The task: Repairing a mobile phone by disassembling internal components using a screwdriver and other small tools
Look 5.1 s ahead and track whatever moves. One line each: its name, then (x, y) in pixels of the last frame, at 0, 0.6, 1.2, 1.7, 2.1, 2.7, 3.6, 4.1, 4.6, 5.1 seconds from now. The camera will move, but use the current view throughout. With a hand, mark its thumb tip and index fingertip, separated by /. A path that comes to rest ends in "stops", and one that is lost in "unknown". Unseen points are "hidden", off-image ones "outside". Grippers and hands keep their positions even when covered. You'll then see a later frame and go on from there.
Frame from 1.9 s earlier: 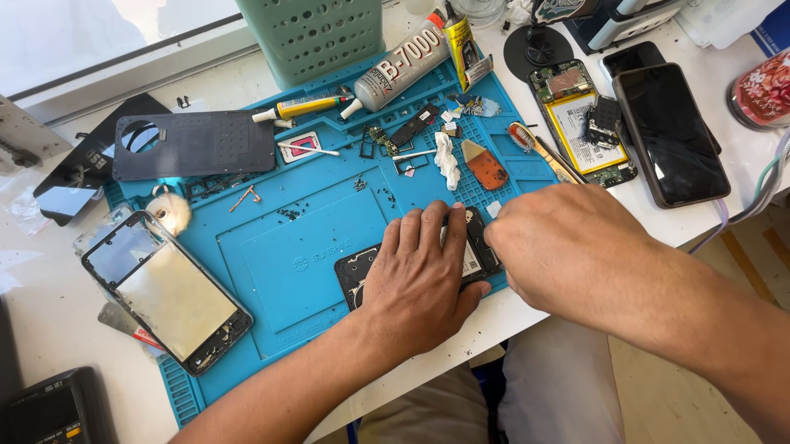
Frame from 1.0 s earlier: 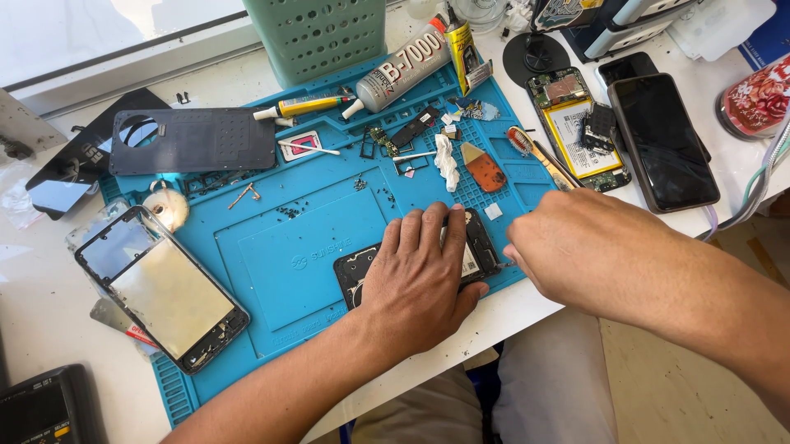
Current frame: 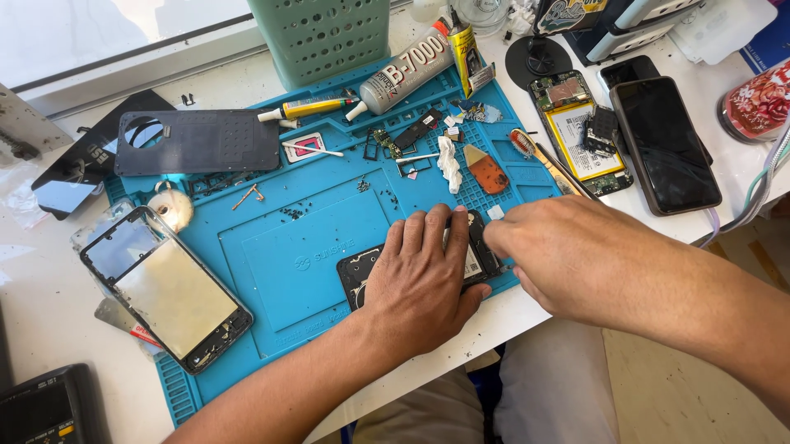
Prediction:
slim silver precision screwdriver: hidden (508, 267) (519, 264) (522, 264) (524, 267) (531, 264) (516, 269) (511, 268) (534, 268) (566, 267)
left hand: (491, 288)/(462, 211) (491, 286)/(462, 210) (490, 286)/(461, 209) (491, 288)/(460, 211) (489, 287)/(459, 211) (489, 287)/(460, 210) (490, 287)/(462, 211) (489, 288)/(460, 211) (487, 289)/(464, 214) (486, 283)/(482, 252)
right hand: (527, 261)/(529, 265) (527, 267)/(520, 263) (536, 266)/(532, 263) (539, 272)/(526, 258) (542, 270)/(532, 272) (532, 273)/(531, 265) (550, 282)/(555, 277) (541, 275)/(535, 267) (544, 273)/(538, 273) (556, 275)/(557, 278)

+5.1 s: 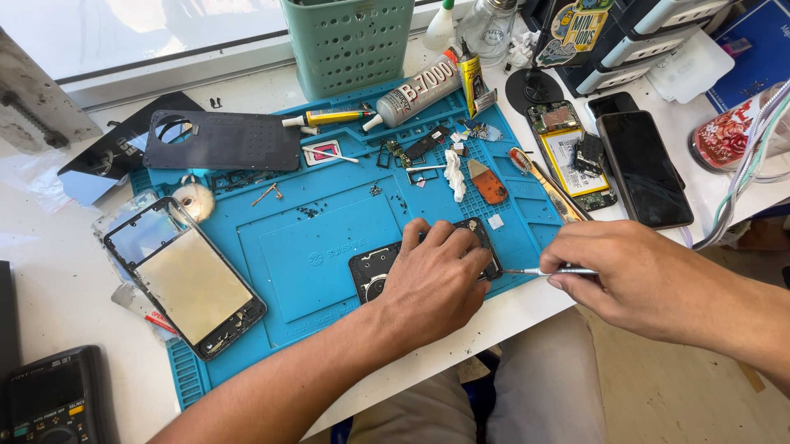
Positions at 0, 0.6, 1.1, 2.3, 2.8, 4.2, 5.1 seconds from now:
slim silver precision screwdriver: (562, 271) (589, 286) (536, 317) (553, 299) (551, 306) (552, 296) (540, 285)
left hand: (487, 287)/(484, 258) (508, 275)/(513, 278) (518, 282)/(527, 281) (528, 307)/(528, 306) (528, 304)/(523, 309) (515, 302)/(526, 300) (506, 287)/(505, 296)
right hand: (552, 279)/(553, 281) (598, 302)/(573, 277) (546, 333)/(524, 320) (537, 308)/(528, 310) (537, 313)/(533, 324) (537, 305)/(530, 310) (524, 297)/(523, 298)

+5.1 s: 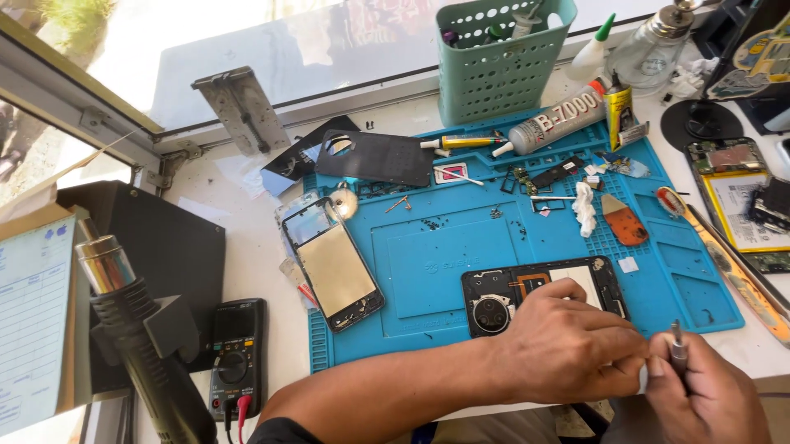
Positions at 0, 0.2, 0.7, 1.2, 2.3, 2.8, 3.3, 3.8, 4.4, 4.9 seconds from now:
slim silver precision screwdriver: (678, 350) (672, 356) (680, 368) (697, 369) (708, 363) (723, 372) (720, 408) (717, 403) (725, 408) (712, 396)
left hand: (632, 341)/(629, 351) (639, 346)/(627, 354) (638, 361)/(643, 365) (655, 380)/(657, 387) (677, 380)/(669, 376) (670, 387)/(663, 396) (668, 381)/(672, 395) (664, 372)/(670, 388) (658, 379)/(664, 393) (665, 378)/(661, 389)
right hand: (653, 359)/(651, 360) (649, 360)/(645, 356) (662, 375)/(658, 393) (675, 389)/(671, 413) (684, 381)/(669, 399) (696, 382)/(682, 395) (699, 419)/outside (692, 421)/(678, 396) (694, 399)/(681, 382) (697, 392)/(683, 392)

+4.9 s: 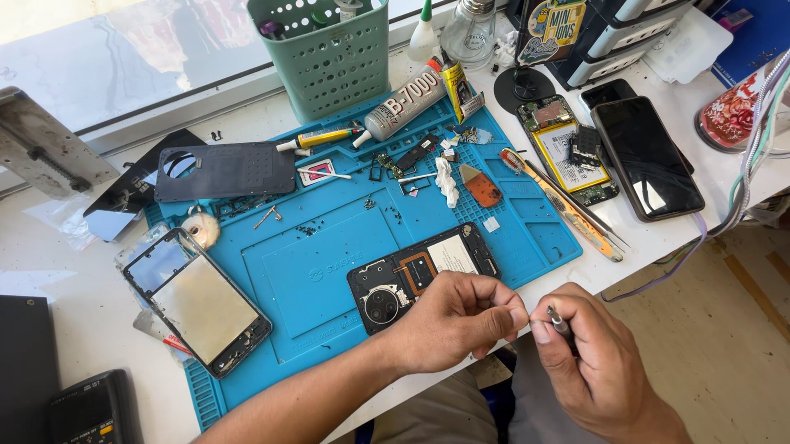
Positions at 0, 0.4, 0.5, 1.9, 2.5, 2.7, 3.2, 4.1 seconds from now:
slim silver precision screwdriver: (558, 323) (548, 327) (547, 329) (554, 310) (534, 297) (549, 287) (539, 264) hidden
left hand: (523, 319)/(524, 329) (518, 317)/(521, 332) (516, 318)/(519, 334) (399, 199)/(402, 221) (395, 214)/(393, 204) (393, 206)/(406, 197) (474, 306)/(471, 233) (467, 299)/(467, 250)
right hand: (546, 323)/(540, 326) (538, 327)/(537, 321) (537, 328)/(537, 322) (541, 325)/(528, 315) (545, 320)/(539, 292) (550, 299)/(543, 282) (538, 268)/(530, 263) (487, 223)/(491, 227)

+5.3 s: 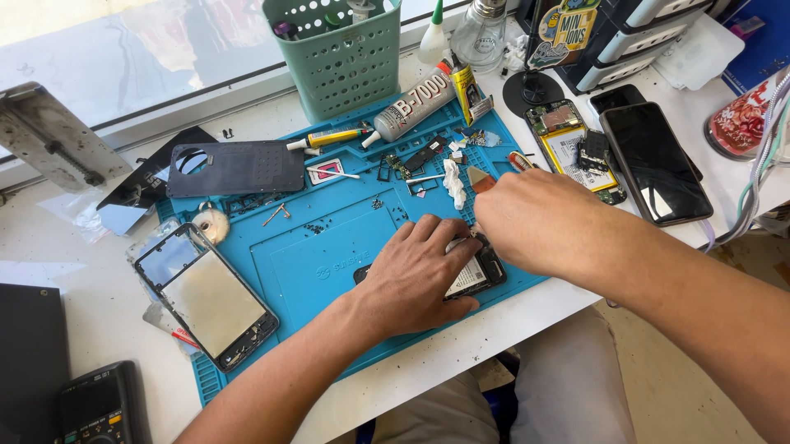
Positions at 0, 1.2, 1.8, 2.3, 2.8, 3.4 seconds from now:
slim silver precision screwdriver: hidden hidden (490, 251) (507, 252) (516, 276) (523, 276)
left hand: (473, 302)/(473, 248) (472, 302)/(472, 247) (477, 305)/(475, 241) (475, 277)/(477, 243) (467, 262)/(458, 251) (466, 253)/(455, 244)
right hand: (502, 222)/(505, 230) (513, 242)/(501, 241) (508, 259)/(516, 247) (509, 257)/(518, 262) (527, 277)/(537, 284) (534, 278)/(540, 283)

